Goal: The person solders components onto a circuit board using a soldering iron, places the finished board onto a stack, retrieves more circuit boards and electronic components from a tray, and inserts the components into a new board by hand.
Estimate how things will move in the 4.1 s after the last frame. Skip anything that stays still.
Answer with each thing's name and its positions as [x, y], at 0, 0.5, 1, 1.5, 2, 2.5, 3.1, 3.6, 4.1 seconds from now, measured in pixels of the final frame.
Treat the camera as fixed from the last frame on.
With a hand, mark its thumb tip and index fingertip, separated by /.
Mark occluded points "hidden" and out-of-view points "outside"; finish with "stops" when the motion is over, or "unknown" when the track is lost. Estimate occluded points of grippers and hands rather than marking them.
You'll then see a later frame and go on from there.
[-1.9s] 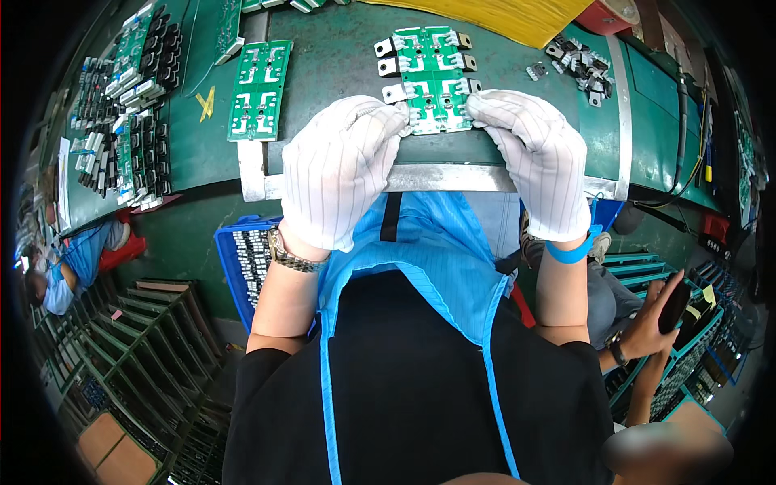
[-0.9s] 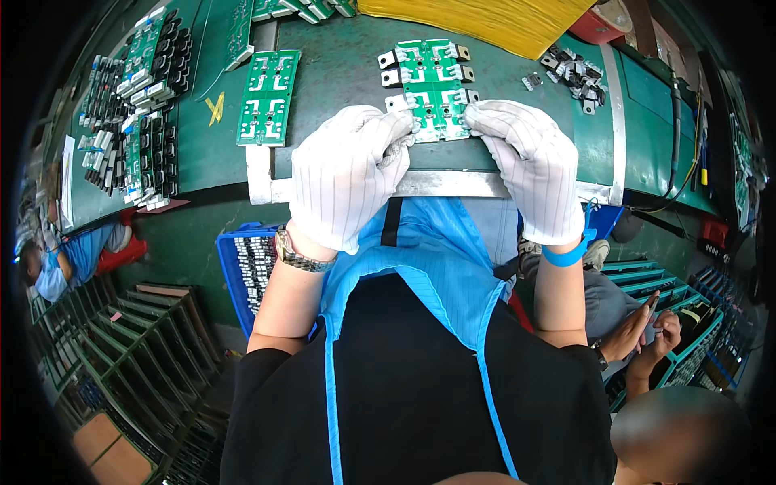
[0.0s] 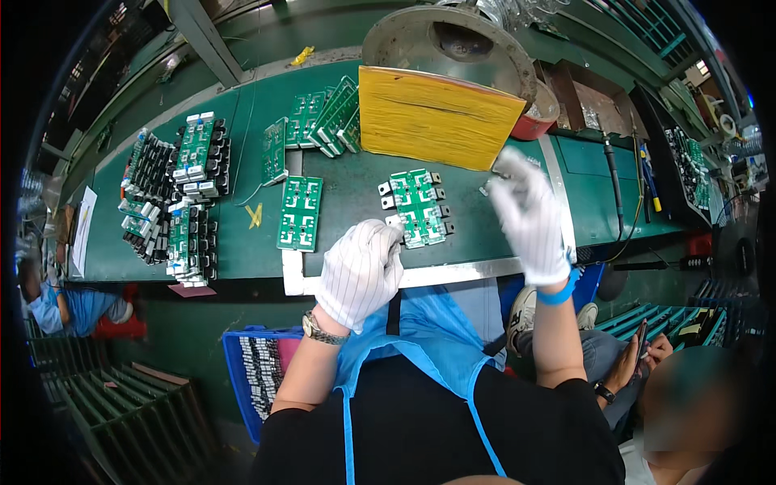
green circuit board fitted with transistors: [417, 207] [417, 207] hidden hidden hidden hidden hidden [415, 151] [426, 187]
yellow rectangular pad: [436, 119] [452, 107] [417, 221] [419, 223] [419, 222] [424, 217] [418, 214] [430, 188] [408, 216]
left hand: [388, 248]/[397, 231] [333, 213]/[256, 167] [425, 278]/[439, 236] [436, 277]/[443, 233] [437, 281]/[443, 231] [441, 277]/[448, 226] [421, 290]/[426, 251] [338, 206]/[358, 181] [392, 268]/[391, 218]
right hand: [491, 186]/[503, 159] [529, 134]/[525, 133] [455, 144]/[445, 126] [404, 174]/[411, 132] [377, 196]/[407, 161] [364, 184]/[402, 164] [375, 195]/[378, 164] [469, 181]/[472, 155] [469, 227]/[453, 219]

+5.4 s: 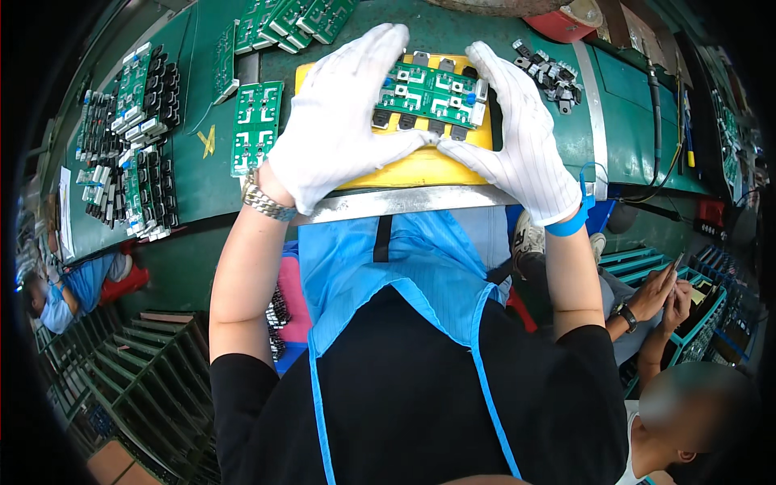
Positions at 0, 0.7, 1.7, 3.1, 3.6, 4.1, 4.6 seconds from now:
left hand: [414, 129]/[405, 35] [374, 123]/[380, 78] [397, 143]/[393, 47] [414, 152]/[404, 50] [404, 140]/[405, 48] [409, 148]/[400, 48] [397, 131]/[376, 41]
right hand: [446, 138]/[474, 51] [470, 124]/[475, 76] [436, 148]/[461, 57] [453, 127]/[470, 45] [434, 141]/[463, 47] [453, 134]/[472, 51] [482, 115]/[510, 48]

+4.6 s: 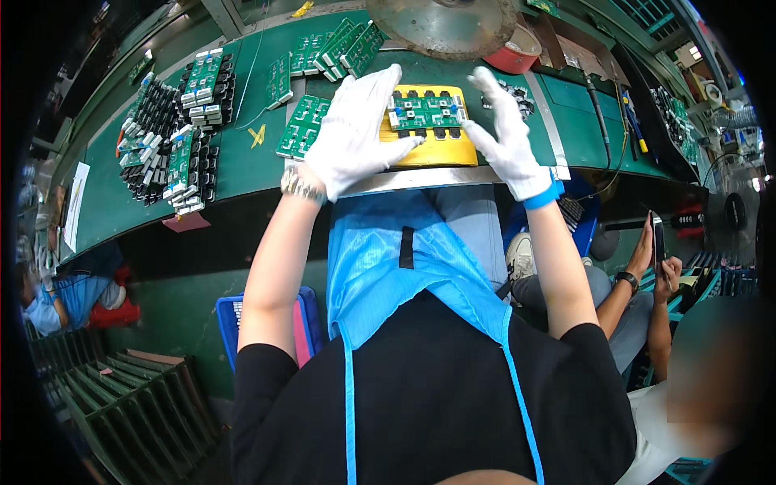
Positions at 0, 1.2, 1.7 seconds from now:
black-handled soldering iron: [595, 103] [609, 110] [557, 100]
left hand: [408, 137]/[398, 71] [435, 198]/[422, 139] [259, 113]/[254, 81]
right hand: [466, 126]/[480, 76] [624, 129]/[617, 128] [548, 83]/[548, 66]

